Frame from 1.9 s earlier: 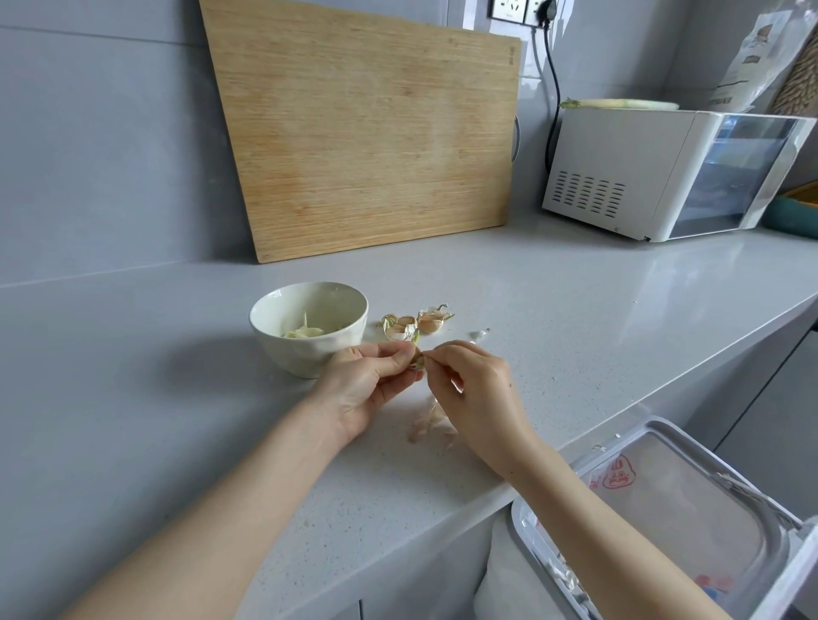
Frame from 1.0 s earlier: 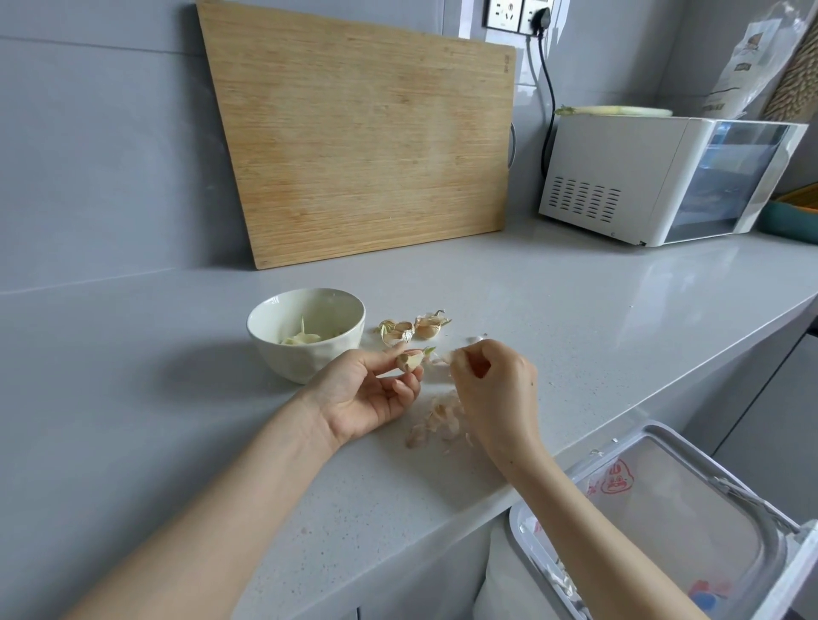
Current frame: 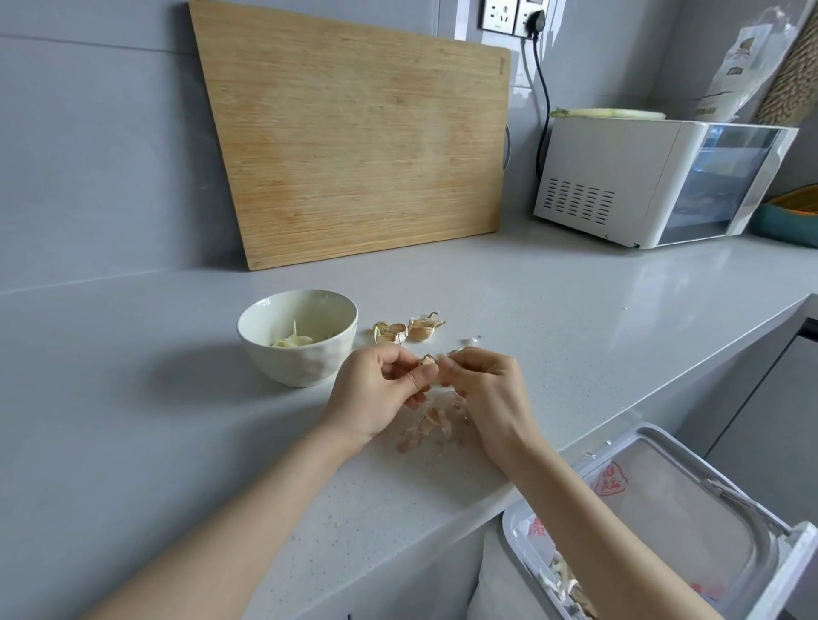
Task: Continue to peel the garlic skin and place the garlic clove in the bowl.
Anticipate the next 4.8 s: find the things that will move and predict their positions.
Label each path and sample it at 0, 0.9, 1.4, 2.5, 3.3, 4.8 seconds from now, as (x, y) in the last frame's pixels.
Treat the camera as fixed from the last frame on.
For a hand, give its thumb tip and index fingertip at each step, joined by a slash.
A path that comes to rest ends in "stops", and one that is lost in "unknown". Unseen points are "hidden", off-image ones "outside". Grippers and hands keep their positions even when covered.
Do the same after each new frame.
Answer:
garlic clove: (429, 366) (437, 358) (414, 356) (431, 370) (404, 351) hidden
left hand: (435, 366)/(430, 373) (446, 359)/(435, 361) (417, 357)/(417, 341) (426, 376)/(431, 367) (408, 346)/(418, 349) (349, 299)/(349, 301)
right hand: (436, 357)/(435, 378) (443, 347)/(436, 361) (447, 340)/(435, 352) (450, 344)/(446, 370) (486, 332)/(477, 363) (441, 355)/(436, 359)

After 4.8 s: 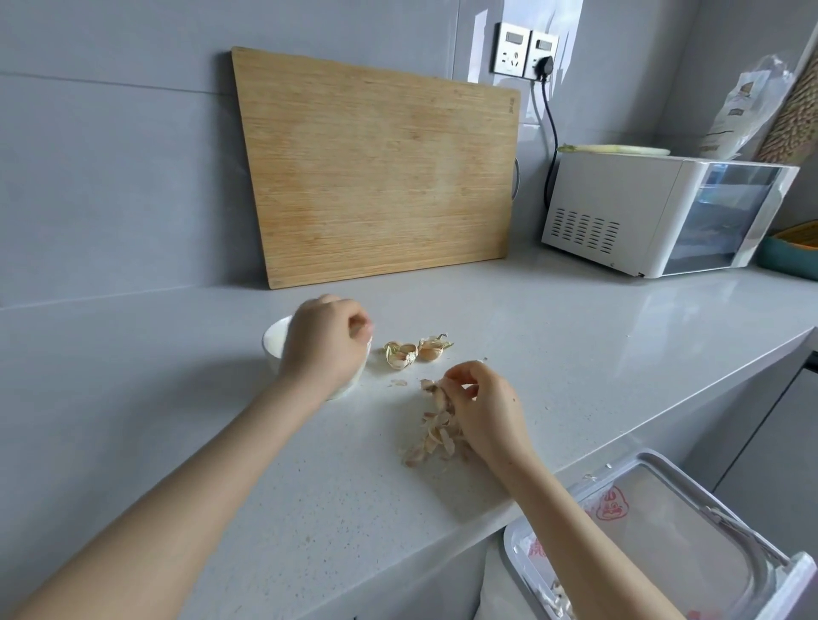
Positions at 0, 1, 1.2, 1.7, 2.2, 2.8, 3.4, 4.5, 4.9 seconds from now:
garlic clove: (442, 386) (440, 376) (439, 377) (442, 368) (430, 362) (445, 368) (451, 378) (446, 368) (425, 349)
left hand: (364, 320)/(364, 322) (442, 363)/(431, 374) (437, 365)/(434, 370) (435, 366)/(438, 360) (428, 360)/(433, 361) (442, 372)/(445, 363) (458, 383)/(456, 378) (445, 364)/(449, 365) (424, 343)/(429, 352)
right hand: (448, 375)/(444, 378) (445, 370)/(429, 366) (453, 368)/(446, 360) (448, 363)/(435, 372) (452, 379)/(440, 383) (454, 369)/(442, 377) (456, 381)/(453, 390) (455, 365)/(458, 391) (456, 375)/(469, 403)

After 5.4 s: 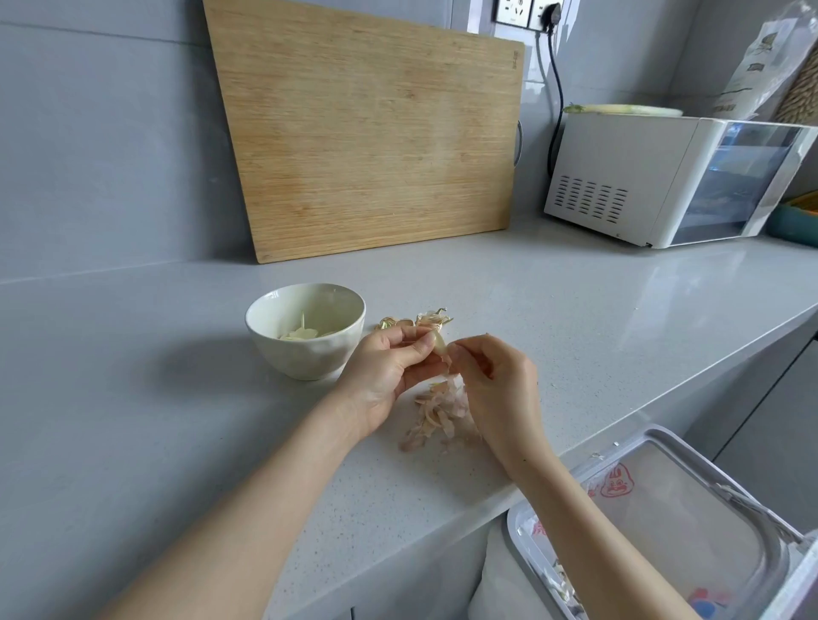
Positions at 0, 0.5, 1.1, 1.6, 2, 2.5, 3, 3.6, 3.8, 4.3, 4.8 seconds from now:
garlic clove: (438, 343) (456, 351) (450, 362) (433, 341) (442, 352) (445, 351) (426, 333) (449, 349) (456, 353) (453, 353) (435, 332)
left hand: (437, 339)/(442, 338) (452, 347)/(460, 350) (448, 360)/(455, 358) (428, 336)/(440, 332) (440, 347)/(438, 337) (443, 347)/(438, 335) (421, 328)/(431, 326) (451, 339)/(459, 358) (454, 338)/(455, 365) (448, 344)/(462, 360) (431, 323)/(442, 345)
right hand: (452, 347)/(445, 356) (470, 340)/(461, 349) (503, 335)/(485, 346) (450, 342)/(447, 339) (449, 349)/(451, 347) (450, 347)/(450, 362) (435, 356)/(453, 377) (450, 342)/(444, 350) (461, 344)/(448, 356) (457, 350)/(444, 360) (440, 350)/(444, 368)

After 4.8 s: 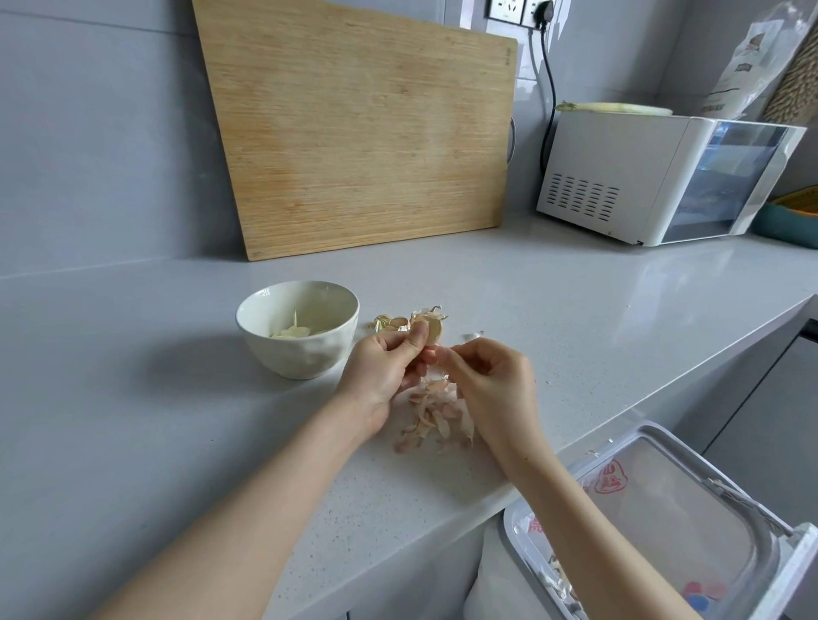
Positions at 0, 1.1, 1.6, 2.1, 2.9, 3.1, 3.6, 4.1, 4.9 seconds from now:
garlic clove: (431, 330) (429, 332) (446, 349) (448, 346) (458, 347) (459, 344) (449, 336) (445, 339) (441, 342)
left hand: (427, 321)/(437, 343) (425, 324)/(429, 343) (446, 333)/(446, 365) (442, 325)/(456, 348) (456, 322)/(447, 365) (447, 327)/(441, 362) (439, 341)/(442, 346) (437, 317)/(443, 339) (425, 312)/(440, 338)
right hand: (435, 348)/(440, 366) (444, 347)/(435, 359) (448, 321)/(444, 374) (453, 329)/(426, 359) (467, 331)/(456, 372) (468, 329)/(462, 368) (447, 345)/(435, 332) (442, 351)/(438, 347) (449, 345)/(432, 335)

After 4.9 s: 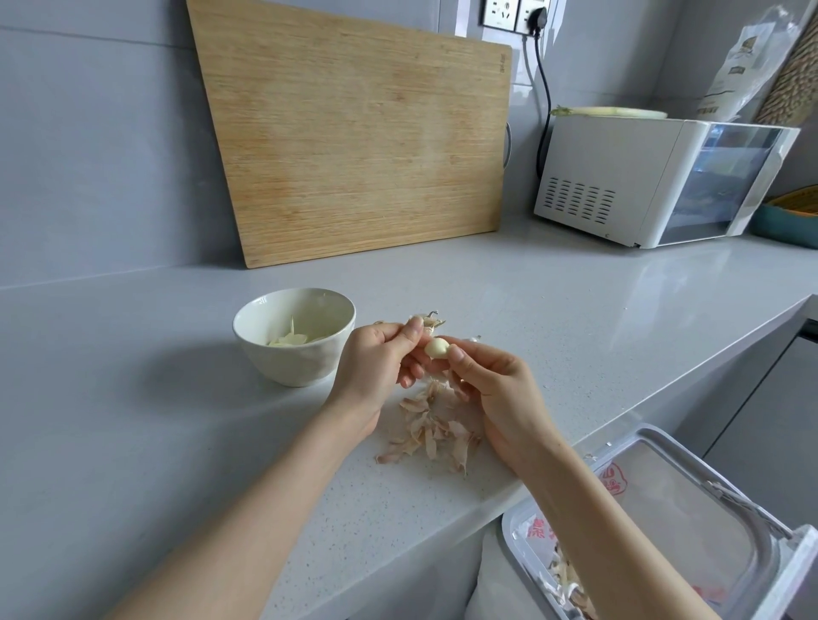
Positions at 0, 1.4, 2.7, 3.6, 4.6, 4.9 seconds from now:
garlic clove: hidden (428, 364) (430, 370) (429, 368) (413, 374) (418, 370)
left hand: (421, 318)/(436, 344) (376, 304)/(371, 316) (429, 360)/(431, 362) (427, 360)/(428, 359) (423, 372)/(425, 374) (425, 373)/(429, 370)
right hand: (445, 351)/(428, 341) (431, 366)/(429, 370) (429, 362)/(426, 368) (441, 368)/(430, 381) (422, 367)/(411, 360) (426, 364)/(424, 371)

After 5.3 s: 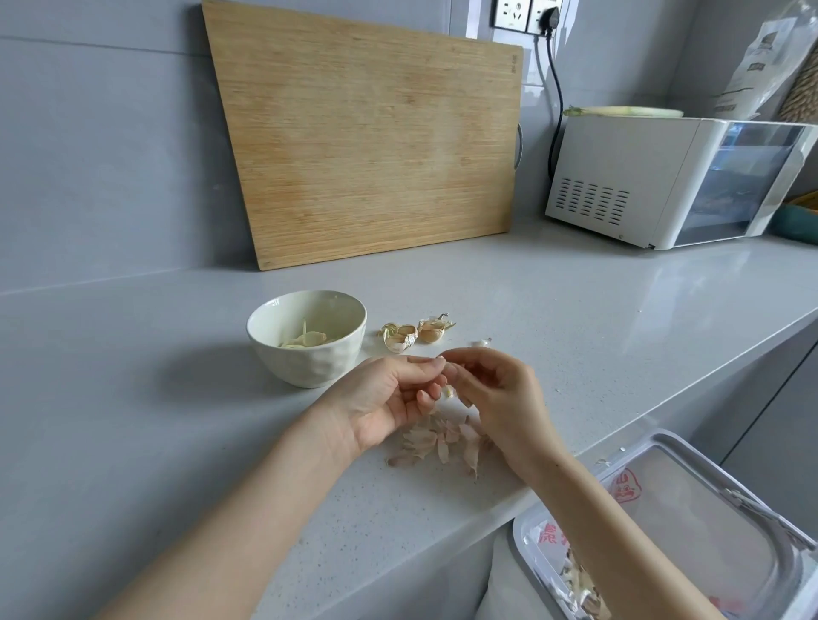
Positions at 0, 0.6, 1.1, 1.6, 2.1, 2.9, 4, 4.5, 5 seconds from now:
garlic clove: (442, 366) (445, 370) (452, 367) (428, 337) (432, 359) (426, 345) (446, 369) stops
left hand: (447, 368)/(451, 373) (448, 375)/(449, 375) (456, 379)/(458, 373) (426, 339)/(425, 334) (435, 348)/(432, 365) (422, 340)/(431, 344) (439, 363)/(444, 370) (435, 370)/(442, 364) (436, 368)/(440, 363)
right hand: (439, 366)/(434, 361) (445, 360)/(441, 376) (462, 358)/(464, 383) (453, 355)/(453, 376) (436, 372)/(445, 393) (433, 370)/(464, 399) (461, 360)/(456, 381) (444, 366)/(435, 376) (451, 366)/(449, 384)

